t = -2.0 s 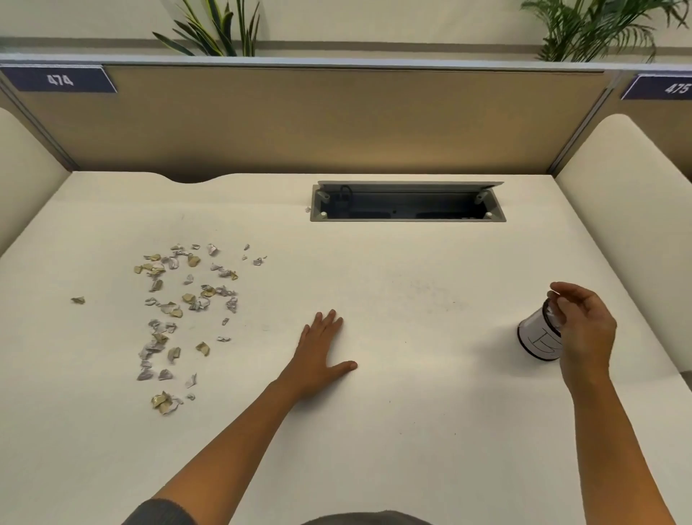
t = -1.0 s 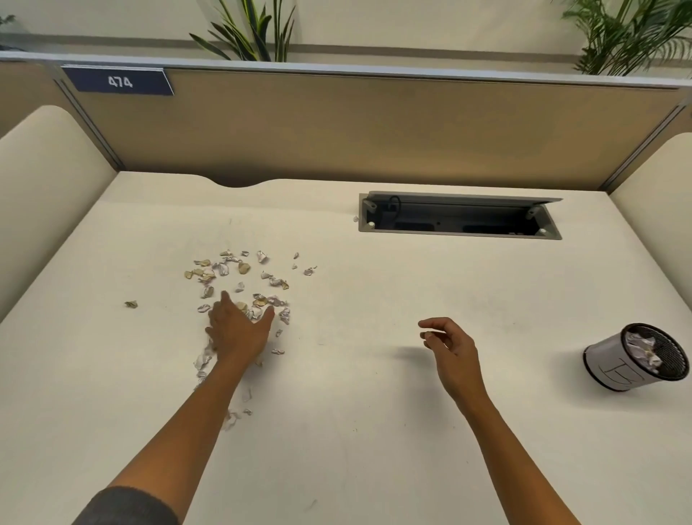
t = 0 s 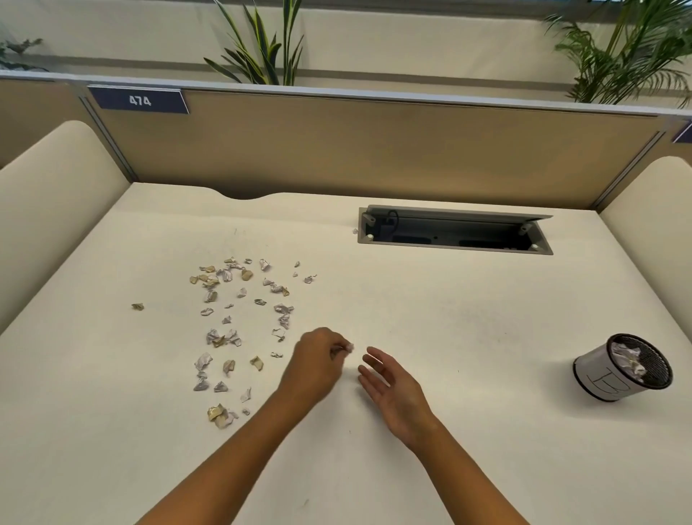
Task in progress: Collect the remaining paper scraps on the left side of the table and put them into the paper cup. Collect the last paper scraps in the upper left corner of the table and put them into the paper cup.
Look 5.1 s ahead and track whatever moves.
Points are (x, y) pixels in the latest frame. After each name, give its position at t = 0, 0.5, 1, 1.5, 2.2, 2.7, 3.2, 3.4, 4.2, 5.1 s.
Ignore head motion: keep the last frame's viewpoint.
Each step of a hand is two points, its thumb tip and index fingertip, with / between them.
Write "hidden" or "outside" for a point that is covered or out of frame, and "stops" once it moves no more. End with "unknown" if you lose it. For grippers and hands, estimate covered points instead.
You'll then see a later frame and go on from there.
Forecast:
bunch of white and tan paper scraps: (346, 347) (376, 378) (375, 387) (367, 391) (367, 405) (373, 405) (361, 407) (360, 408) (409, 400) (676, 350)
left hand: (344, 347)/(351, 346) (360, 358)/(358, 345) (254, 371)/(224, 360) (247, 407)/(263, 404) (362, 400)/(369, 398) (321, 392)/(314, 369) (277, 422)/(269, 387) (274, 430)/(293, 426) (391, 366)/(393, 356) (402, 391)/(359, 334)
right hand: (379, 358)/(367, 353) (374, 362)/(364, 355) (370, 370)/(360, 363) (361, 375)/(351, 368) (356, 391)/(344, 388) (369, 386)/(359, 382) (356, 390)/(347, 386) (355, 389)/(345, 388) (405, 382)/(400, 378) (683, 334)/(682, 328)

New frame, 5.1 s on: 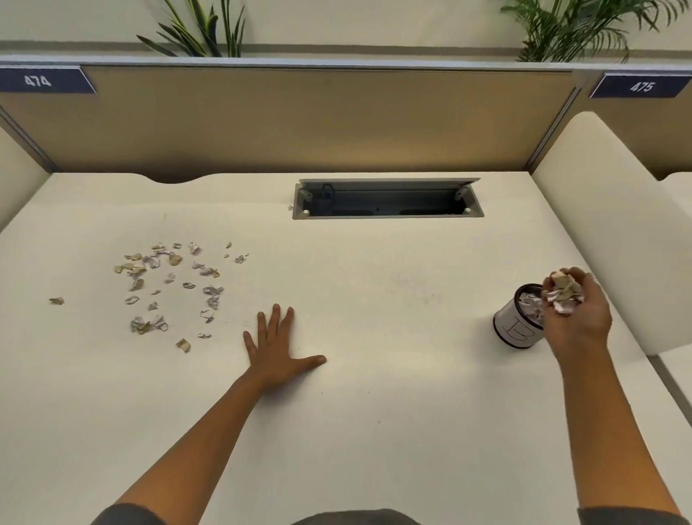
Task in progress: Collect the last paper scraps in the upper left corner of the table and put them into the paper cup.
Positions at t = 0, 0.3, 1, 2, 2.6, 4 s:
bunch of white and tan paper scraps: (563, 292) (538, 305) (538, 305) (538, 305) hidden hidden
pale tan paper scrap: (559, 278) (526, 277) (526, 277) hidden hidden hidden
left hand: (325, 358)/(289, 307) (326, 357)/(290, 306) (324, 358)/(290, 308) (325, 357)/(289, 307) (325, 358)/(289, 307) (158, 295)/(139, 276)
right hand: (572, 277)/(569, 272) (574, 279)/(557, 271) (546, 292)/(531, 291) (488, 282)/(505, 270) (522, 281)/(529, 288) (323, 307)/(318, 309)

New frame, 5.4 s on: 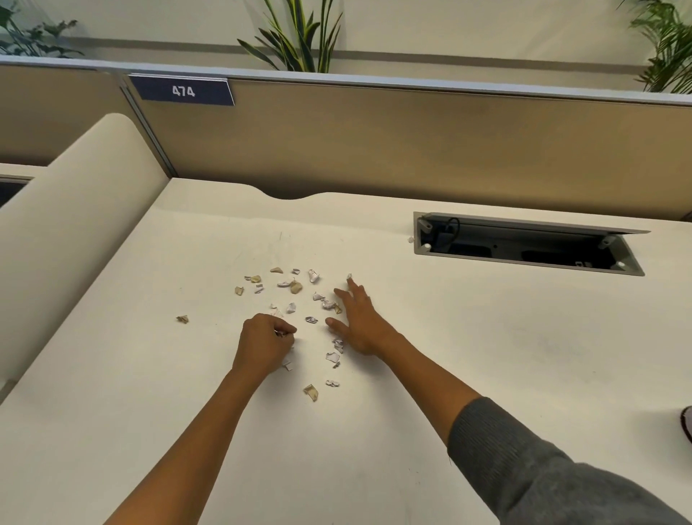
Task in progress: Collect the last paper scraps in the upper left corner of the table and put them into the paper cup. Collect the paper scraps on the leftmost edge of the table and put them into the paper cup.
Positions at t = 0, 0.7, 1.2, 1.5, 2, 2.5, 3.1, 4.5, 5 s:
small bunch of crumpled paper scraps: (280, 331) (331, 347) (427, 367) (473, 387) (534, 408) outside outside outside hidden
pinch of white paper scraps: (330, 305) (374, 369) (534, 395) outside outside hidden hidden hidden hidden
left hand: (286, 337)/(295, 335) (339, 353)/(349, 349) (430, 365)/(441, 363) (471, 383)/(481, 382) (533, 402)/(545, 404) outside outside (354, 364)/(351, 347) (224, 335)/(181, 328)
right hand: (326, 321)/(336, 291) (385, 367)/(371, 367) (543, 389)/(536, 379) outside outside outside outside (676, 386)/(666, 371) (552, 379)/(544, 367)

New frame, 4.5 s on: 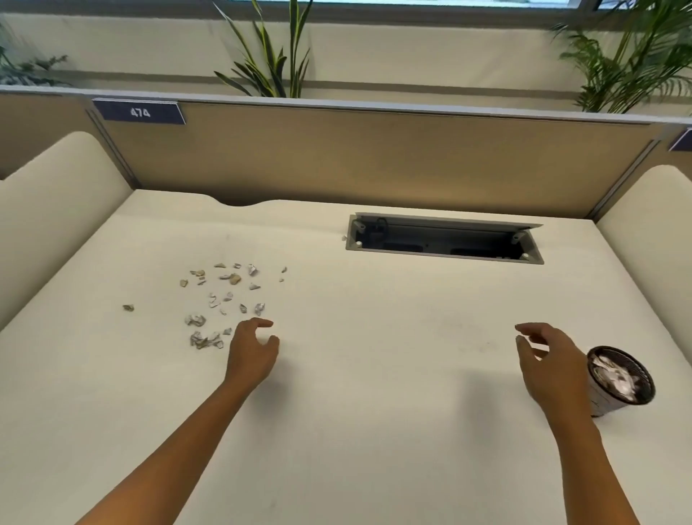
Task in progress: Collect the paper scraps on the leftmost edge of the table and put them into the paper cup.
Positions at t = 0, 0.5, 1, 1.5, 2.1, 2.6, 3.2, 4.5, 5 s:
handful of mixed paper scraps: (198, 276) (198, 276) (198, 276) (221, 276) (236, 307) (309, 341) (325, 359) (324, 379) (343, 368)
left hand: (272, 336)/(271, 323) (166, 320)/(127, 314) (183, 289)/(154, 284) (227, 279)/(220, 264) (229, 308)/(232, 312) (308, 345)/(311, 344) (225, 318)/(194, 308) (299, 334)/(307, 357) (333, 340)/(348, 341)
right hand: (525, 339)/(518, 328) (433, 341)/(425, 330) (387, 336)/(379, 329) (387, 338)/(378, 331) (370, 342)/(361, 337) (324, 336)/(307, 341) (322, 349)/(314, 344) (324, 362)/(316, 360) (344, 344)/(337, 339)

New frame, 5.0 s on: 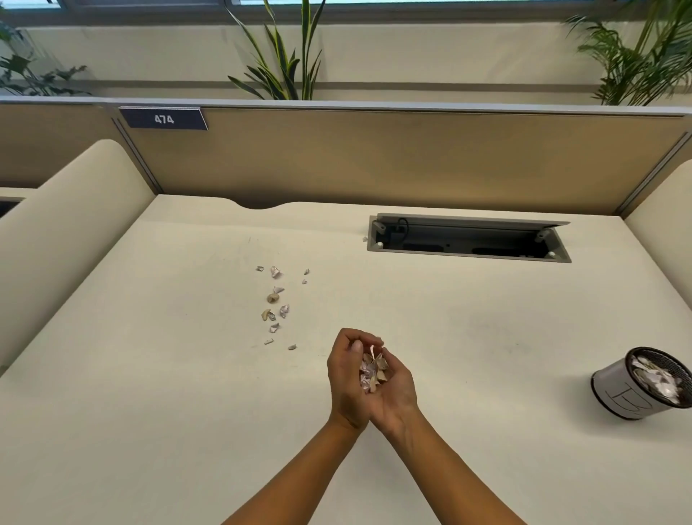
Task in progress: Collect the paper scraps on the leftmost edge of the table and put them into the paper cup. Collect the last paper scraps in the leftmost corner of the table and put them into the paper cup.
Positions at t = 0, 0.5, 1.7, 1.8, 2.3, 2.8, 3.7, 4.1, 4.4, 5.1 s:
handful of mixed paper scraps: (373, 370) (433, 366) (664, 375) (664, 375) (664, 375) (664, 375) hidden hidden hidden hidden
small white paper scrap: hidden (380, 381) (380, 381) (380, 381) (380, 380) (381, 377) (387, 370) (379, 353) stops
left hand: (364, 342)/(378, 343) (371, 345)/(371, 335) (387, 385)/(379, 344) (382, 386)/(379, 350) (374, 379)/(378, 382) (390, 378)/(398, 377) (301, 325)/(254, 313) (302, 289)/(259, 272) (316, 275)/(278, 253) (299, 297)/(295, 295)
right hand: (372, 346)/(365, 341) (439, 346)/(437, 340) outside/(680, 341) (683, 356)/(674, 342) (587, 337)/(582, 325) (414, 371)/(402, 371) (382, 350)/(372, 350) (377, 335)/(365, 336) stops

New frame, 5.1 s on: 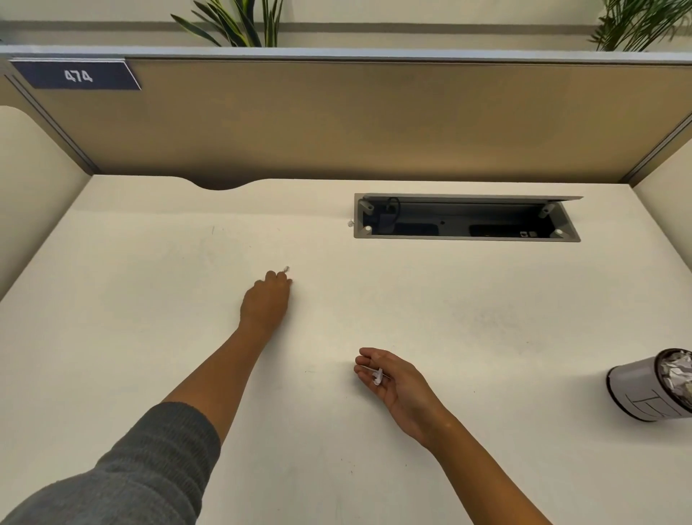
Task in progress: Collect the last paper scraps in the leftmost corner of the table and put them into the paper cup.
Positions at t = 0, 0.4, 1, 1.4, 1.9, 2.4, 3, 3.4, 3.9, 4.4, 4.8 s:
bunch of white scraps with a tan piece: hidden hidden (388, 382) (391, 396) (399, 396) (397, 400) (398, 404) (396, 397) (402, 382) (406, 392) (420, 406)
tiny grey paper scrap: (285, 270) (285, 270) (285, 270) (285, 270) (285, 270) (285, 270) (285, 270) (285, 270) (314, 303) (347, 343) (381, 384)
pinch of tiny paper bits: hidden hidden (308, 344) (308, 344) hidden hidden (386, 396) hidden hidden hidden hidden
left hand: (279, 299)/(274, 298) (320, 314)/(315, 335) (400, 365)/(394, 376) (288, 357)/(244, 355) (319, 348)/(315, 314) (314, 378)/(328, 384) (388, 390)/(401, 383) (327, 334)/(330, 319) (285, 297)/(294, 267) (307, 350)/(317, 354) (390, 383)/(404, 377)
right hand: (374, 355)/(359, 354) (374, 363)/(363, 362) (385, 369)/(378, 367) (388, 372)/(382, 366) (396, 371)/(389, 366) (394, 371)/(386, 369) (392, 376)/(382, 373) (393, 372)/(386, 367) (400, 358)/(390, 355) (406, 366)/(396, 363) (419, 381)/(410, 376)

